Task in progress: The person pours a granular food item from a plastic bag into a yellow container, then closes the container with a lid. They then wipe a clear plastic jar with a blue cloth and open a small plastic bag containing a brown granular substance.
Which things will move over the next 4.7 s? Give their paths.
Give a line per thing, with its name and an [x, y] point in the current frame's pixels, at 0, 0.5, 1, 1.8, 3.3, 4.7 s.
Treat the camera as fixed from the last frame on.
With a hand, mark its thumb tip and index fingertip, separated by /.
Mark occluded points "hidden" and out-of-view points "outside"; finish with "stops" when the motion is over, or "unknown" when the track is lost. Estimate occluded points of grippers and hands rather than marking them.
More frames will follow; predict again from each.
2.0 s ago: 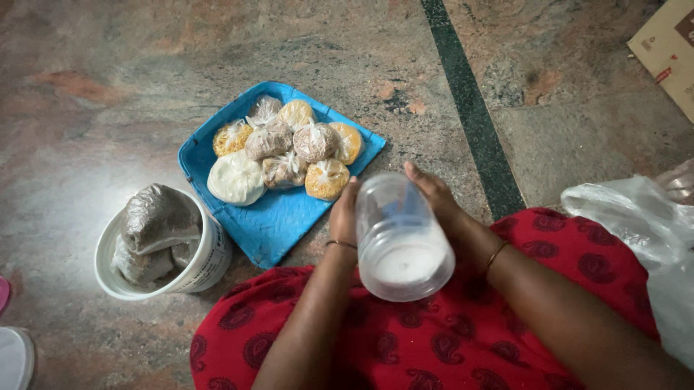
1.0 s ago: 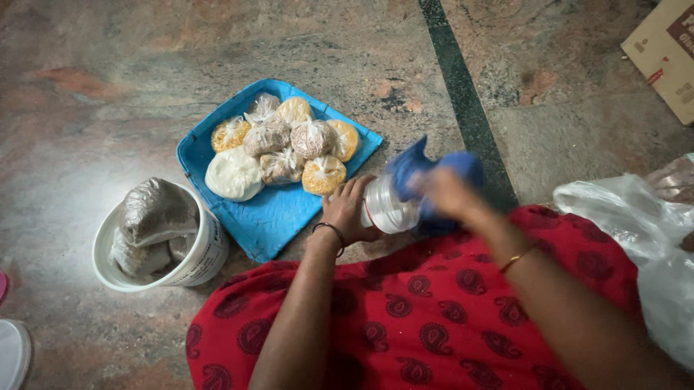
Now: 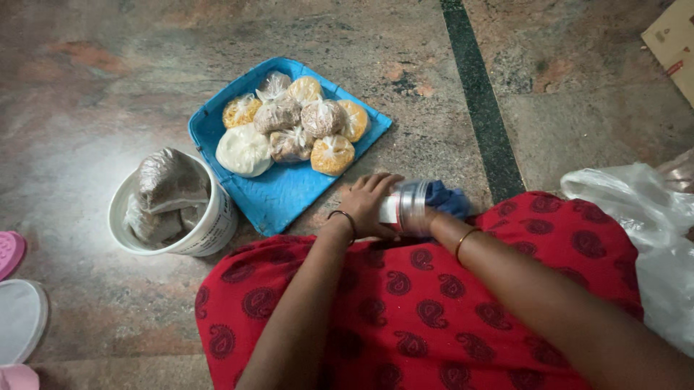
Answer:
clear plastic jar with red label: [397, 208] [396, 211] [391, 199] [383, 179] [394, 193] [366, 191]
blue cloth: [441, 203] [438, 202] [434, 207] [409, 219] [447, 199] [433, 185]
left hand: [392, 241]/[400, 178] [395, 242]/[398, 177] [394, 230]/[385, 166] [382, 217]/[384, 151] [363, 167]/[377, 175] [393, 164]/[389, 181]
right hand: [381, 239]/[369, 216] [384, 222]/[371, 211] [404, 191]/[399, 188] [372, 211]/[373, 190] [382, 217]/[378, 175] [380, 226]/[368, 165]

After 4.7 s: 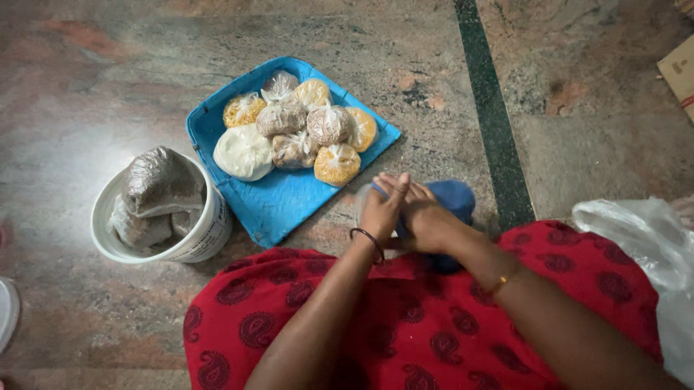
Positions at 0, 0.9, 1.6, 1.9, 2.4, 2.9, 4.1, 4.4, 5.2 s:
clear plastic jar with red label: [374, 206] [382, 192] [409, 222] [425, 239] [414, 238] [422, 236] [416, 245] [418, 242] [419, 238]
blue cloth: [447, 206] [443, 218] [411, 190] [412, 183] [408, 185] [415, 193] [404, 198] [410, 201] [417, 188]
left hand: [406, 181]/[398, 197] [392, 173]/[375, 172] [355, 149]/[363, 176] [377, 162]/[382, 193] [382, 160]/[387, 189] [383, 164]/[382, 187] [377, 165]/[387, 196] [379, 162]/[386, 194] [408, 175]/[387, 197]
right hand: [388, 244]/[381, 181] [442, 179]/[442, 186] [431, 156]/[409, 178] [420, 165]/[409, 181] [420, 159]/[406, 172] [419, 161]/[407, 179] [411, 166]/[406, 176] [413, 163]/[409, 178] [416, 160]/[412, 169]

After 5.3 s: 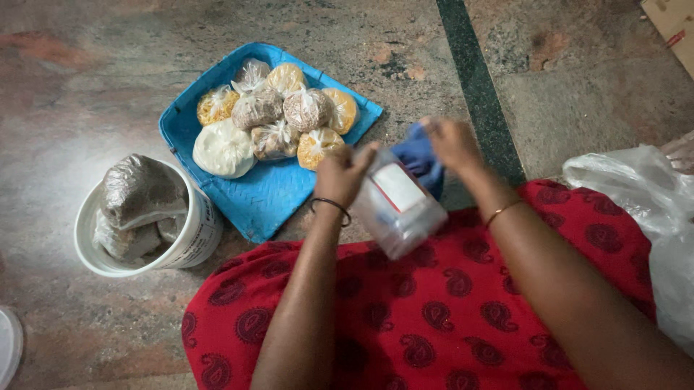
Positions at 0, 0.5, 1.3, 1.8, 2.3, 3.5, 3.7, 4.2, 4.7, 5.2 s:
clear plastic jar with red label: [394, 203] [375, 170] [374, 176] [370, 186] [377, 185] [406, 183] [404, 176] [391, 171] [399, 195] [367, 157]
blue cloth: [421, 160] [422, 167] [427, 159] [414, 157] [425, 194] [448, 192] [443, 193] [437, 206] [394, 161] [411, 204]
left hand: [375, 149]/[355, 170] [394, 178]/[380, 160] [405, 204]/[412, 184] [404, 221]/[409, 205] [409, 193]/[404, 191] [419, 222]/[433, 204] [419, 210]/[423, 203] [398, 187]/[389, 164] [347, 129]/[349, 161] [308, 163]/[326, 161]
right hand: [422, 121]/[428, 134] [438, 118]/[425, 122] [381, 171]/[372, 163] [378, 179]/[370, 167] [391, 158]/[386, 153] [434, 134]/[424, 143] [430, 136]/[429, 142] [408, 135]/[397, 143] [398, 149]/[381, 155] [410, 140]/[410, 119]

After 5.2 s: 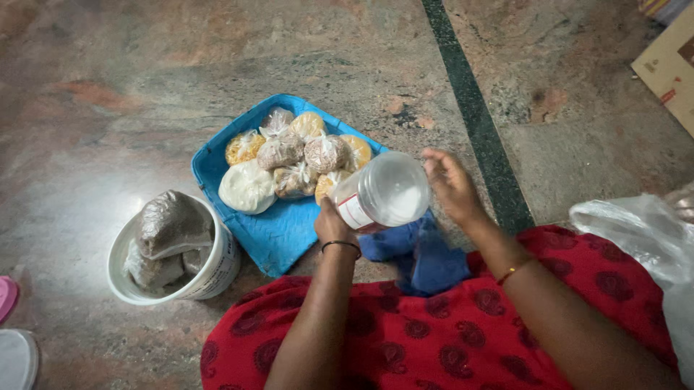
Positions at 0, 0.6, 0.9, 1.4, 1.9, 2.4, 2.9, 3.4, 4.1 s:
clear plastic jar with red label: [380, 194] [493, 135] [481, 174] [478, 172] [439, 151] [404, 179] [367, 185] [376, 215] [375, 217]
blue cloth: [418, 255] [418, 255] [418, 255] [418, 255] [418, 255] [418, 255] [414, 239] [440, 214] [433, 222]
left hand: [322, 198]/[340, 196] [379, 198]/[381, 202] [375, 199]/[376, 199] [378, 197]/[377, 197] [379, 191]/[381, 197] [361, 189]/[356, 184] [339, 191]/[340, 160] [365, 203]/[378, 172] [423, 218]/[401, 194]
right hand: [422, 180]/[422, 160] [471, 154]/[516, 99] [463, 177]/[489, 131] [460, 172]/[486, 127] [457, 152]/[482, 114] [455, 166]/[426, 156] [387, 247]/[384, 230] [444, 170]/[443, 160] [393, 238]/[380, 224]

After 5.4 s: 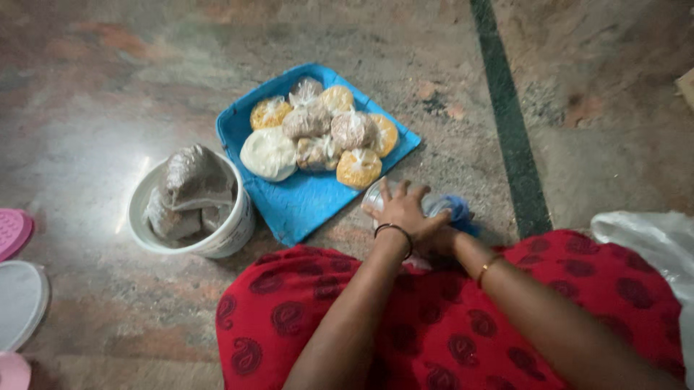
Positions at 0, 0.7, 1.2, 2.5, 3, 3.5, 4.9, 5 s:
clear plastic jar with red label: [393, 206] [408, 204] [429, 175] [458, 168] stops
blue cloth: [450, 213] [537, 217] stops
small plastic bag of brown grains: [197, 178] [197, 178] [197, 178] [197, 178] [202, 189] [192, 176] [406, 217] [401, 216]
left hand: [449, 219]/[427, 189] [419, 186]/[400, 175] [361, 148]/[359, 152] [173, 208]/[165, 208] [178, 214]/[183, 208] [156, 210]/[163, 201] [406, 239]/[389, 211] [406, 239]/[375, 202]
right hand: [406, 237]/[394, 222] [527, 172]/[534, 160] [483, 167]/[467, 164] [288, 188]/[284, 173] [200, 192]/[206, 144] [209, 173]/[214, 160] [430, 210]/[427, 198] [420, 215]/[419, 201]

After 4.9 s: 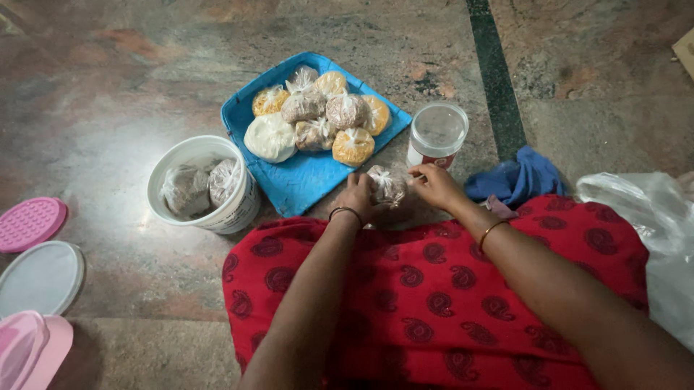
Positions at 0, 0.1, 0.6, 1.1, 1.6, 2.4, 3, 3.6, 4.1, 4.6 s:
small plastic bag of brown grains: [387, 190] [384, 190] [390, 189] [393, 190] [393, 193] [392, 194] [396, 200] stops
left hand: [387, 210]/[371, 185] [387, 210]/[358, 178] [390, 212]/[370, 169] [382, 192]/[385, 173] [388, 192]/[384, 173] [386, 184]/[385, 181] [390, 185]/[389, 185] [393, 188]/[387, 187] [390, 186]/[384, 185] [396, 193]/[397, 185]
right hand: [410, 183]/[408, 172] [400, 187]/[401, 175] [401, 200]/[396, 170] [398, 179]/[401, 173] [392, 178]/[395, 175] [398, 190]/[397, 179] [405, 183]/[400, 181] [401, 187]/[402, 182] [396, 180]/[398, 177] [405, 192]/[404, 176]

